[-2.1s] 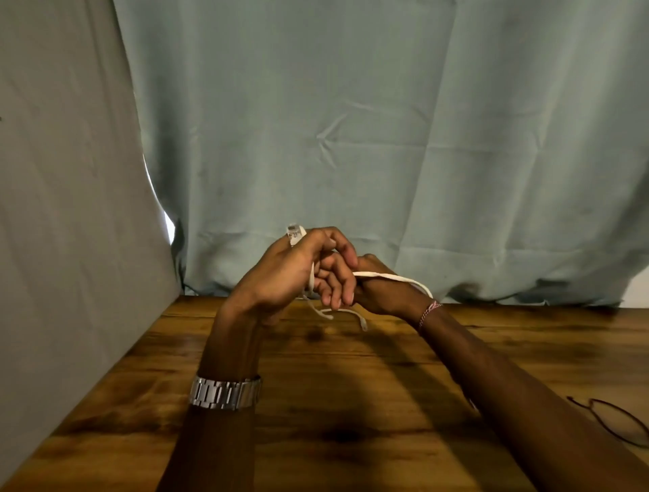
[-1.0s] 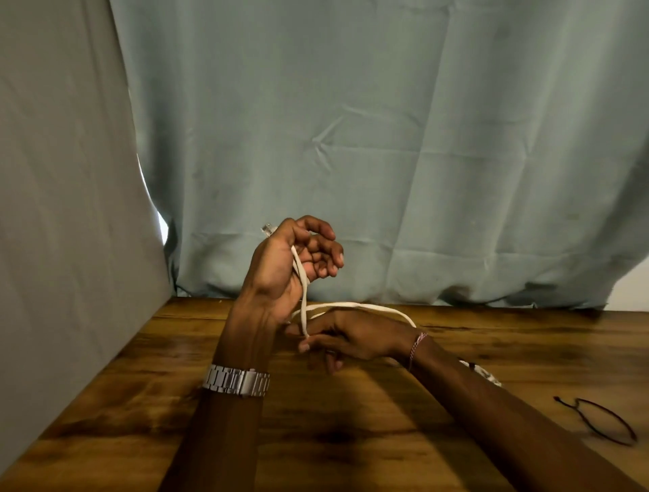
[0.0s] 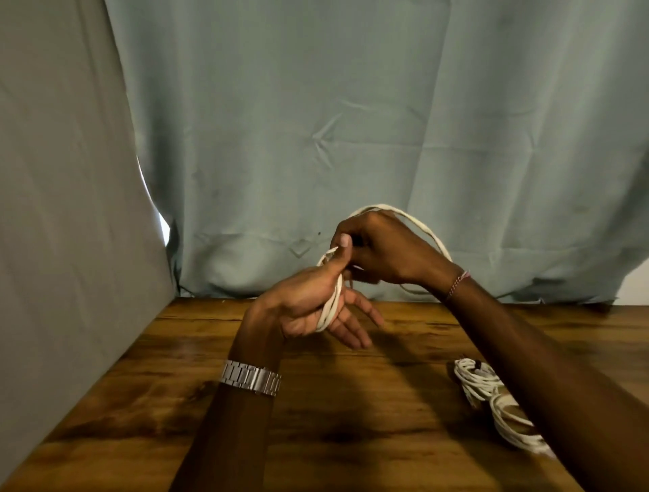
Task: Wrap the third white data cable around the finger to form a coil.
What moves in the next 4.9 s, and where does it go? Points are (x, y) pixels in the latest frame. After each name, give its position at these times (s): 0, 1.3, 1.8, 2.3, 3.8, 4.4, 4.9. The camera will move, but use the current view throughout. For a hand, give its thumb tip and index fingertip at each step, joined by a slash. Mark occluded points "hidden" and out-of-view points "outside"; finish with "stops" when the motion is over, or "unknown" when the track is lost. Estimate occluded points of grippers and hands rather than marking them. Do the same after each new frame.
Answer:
white data cable: (332, 298) (356, 291) (349, 296) (329, 271) (332, 272) (314, 268) (323, 263)
left hand: (354, 239)/(380, 280) (382, 251)/(427, 270) (383, 255)/(407, 284) (319, 214)/(357, 248) (328, 214)/(369, 262) (283, 204)/(319, 210) (323, 218)/(337, 195)

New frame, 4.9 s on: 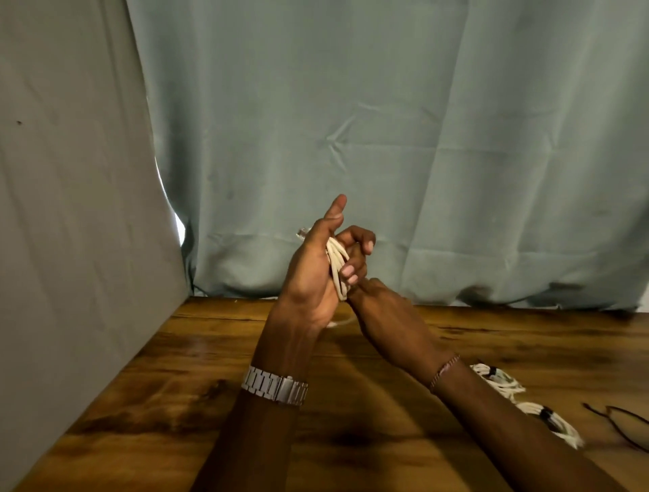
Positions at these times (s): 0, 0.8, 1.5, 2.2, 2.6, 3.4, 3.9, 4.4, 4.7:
white data cable: (338, 265) (360, 277) (347, 267) (344, 272) (329, 280) (356, 284) (359, 328) (362, 339) (363, 340)
left hand: (338, 220)/(352, 197) (356, 218)/(406, 277) (354, 224)/(392, 242) (382, 239)/(389, 271) (371, 242)/(374, 284) (365, 252)/(367, 294) (370, 310)/(365, 313) (357, 308)/(355, 324) (358, 309)/(361, 321)
right hand: (356, 307)/(342, 290) (371, 210)/(375, 218) (356, 341)/(359, 357) (375, 276)/(368, 270) (359, 280)/(345, 255) (377, 273)/(383, 248) (382, 321)/(361, 297) (372, 326)/(360, 318) (378, 326)/(369, 312)

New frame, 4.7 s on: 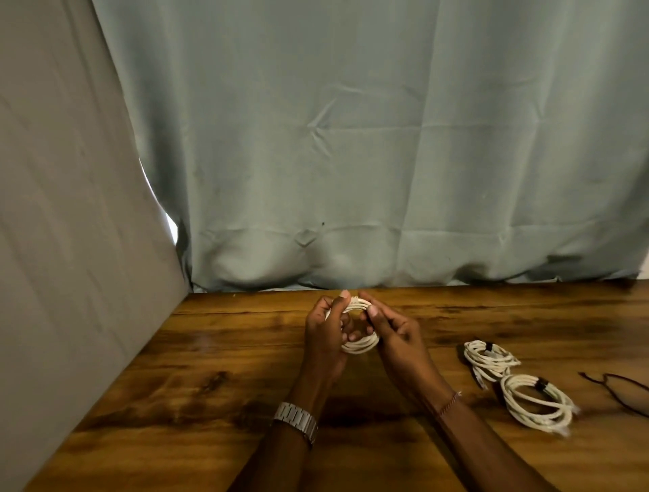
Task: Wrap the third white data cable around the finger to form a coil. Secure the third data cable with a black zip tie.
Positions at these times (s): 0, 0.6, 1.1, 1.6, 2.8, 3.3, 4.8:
white data cable: (355, 325) (354, 335) (357, 342) (366, 346) (468, 395) (453, 385) (343, 340)
black zip tie: (621, 392) (621, 392) (621, 392) (621, 392) (590, 388) (543, 331) hidden
left hand: (349, 295)/(353, 306) (349, 311)/(358, 315) (355, 305)/(358, 335) (358, 316)/(373, 334) (460, 349)/(457, 380) (442, 340)/(444, 369) (334, 312)/(338, 325)
right hand: (369, 310)/(361, 297) (366, 311)/(355, 300) (365, 316)/(353, 307) (372, 315)/(359, 315) (588, 382)/(589, 383) (533, 323)/(535, 325) (345, 331)/(354, 327)

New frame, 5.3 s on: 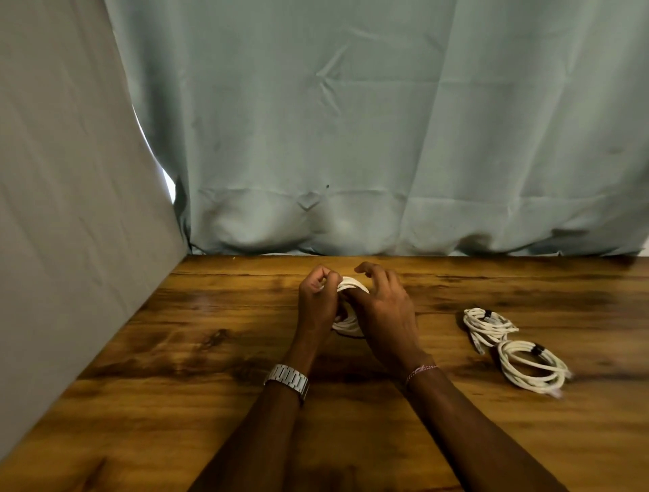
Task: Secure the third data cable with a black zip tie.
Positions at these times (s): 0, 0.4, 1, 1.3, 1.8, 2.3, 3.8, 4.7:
black zip tie: hidden (353, 276) (352, 278) (342, 282) (331, 307) (333, 280) (363, 296) (353, 307)
left hand: (333, 279)/(339, 285) (346, 282)/(353, 287) (348, 279)/(349, 286) (342, 279)/(342, 284) (332, 271)/(338, 270) (337, 272)/(344, 280) (343, 274)/(348, 276) (345, 273)/(349, 281)
right hand: (346, 307)/(348, 290) (351, 298)/(354, 283) (350, 296)/(354, 286) (346, 298)/(352, 291) (332, 307)/(335, 298) (347, 271)/(336, 293) (374, 269)/(366, 262) (361, 293)/(354, 278)

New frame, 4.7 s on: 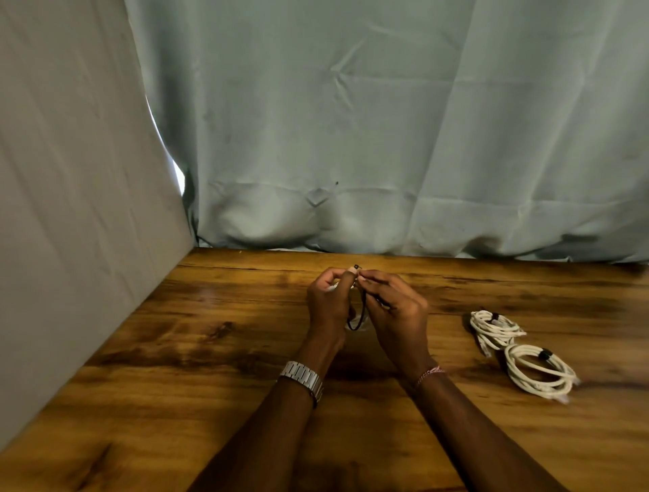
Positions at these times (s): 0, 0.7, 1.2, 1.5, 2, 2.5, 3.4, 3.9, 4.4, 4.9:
white data cable: (352, 304) (355, 304) (361, 309) (371, 318) (372, 324) (372, 325) (365, 319) (388, 333) (384, 333) (376, 323)
black zip tie: (362, 304) (370, 303) (367, 298) (372, 302) (385, 285) (392, 272) (387, 261) (415, 262) (418, 262) (401, 262)
left hand: (352, 271)/(356, 279) (356, 272)/(361, 271) (362, 273)/(367, 274) (376, 281)/(382, 284) (379, 287)/(384, 293) (378, 288)/(384, 295) (369, 283)/(366, 299) (389, 297)/(386, 309) (383, 297)/(379, 309) (372, 287)/(365, 297)
right hand: (369, 291)/(363, 276) (375, 287)/(366, 275) (377, 282)/(387, 253) (383, 271)/(372, 280) (385, 274)/(374, 280) (384, 275)/(377, 282) (378, 264)/(377, 282) (407, 264)/(406, 279) (414, 260)/(413, 271) (394, 258)/(394, 271)

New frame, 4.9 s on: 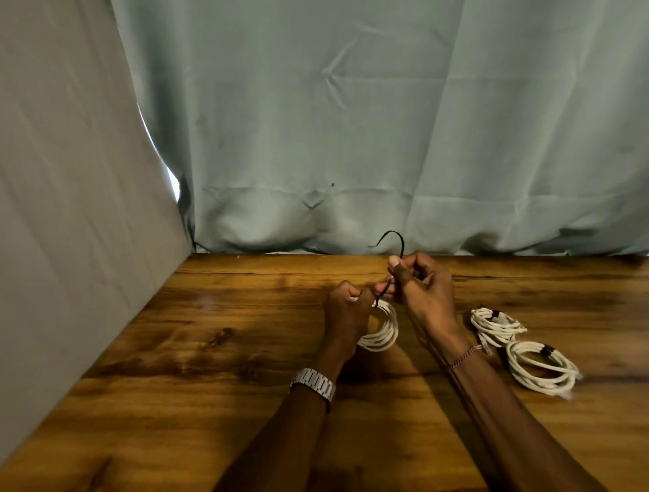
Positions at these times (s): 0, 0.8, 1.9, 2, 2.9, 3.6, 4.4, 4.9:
white data cable: (376, 325) (353, 298) (374, 308) (373, 309) (371, 307) (378, 312) (382, 319) (372, 304)
black zip tie: (399, 262) (369, 322) (386, 319) (388, 320) (375, 323) (377, 322) (388, 272) (381, 284)
left hand: (371, 288)/(364, 299) (360, 274)/(352, 279) (388, 296)/(379, 290) (391, 297)/(383, 289) (380, 292)/(371, 285) (385, 298)/(375, 290) (390, 298)/(379, 296) (367, 283)/(360, 283)
right hand: (392, 259)/(392, 271) (366, 308)/(352, 290) (382, 293)/(387, 277) (386, 291)/(386, 274) (380, 290)/(384, 277) (389, 278)/(384, 304) (390, 274)/(385, 271) (385, 277)/(378, 271)

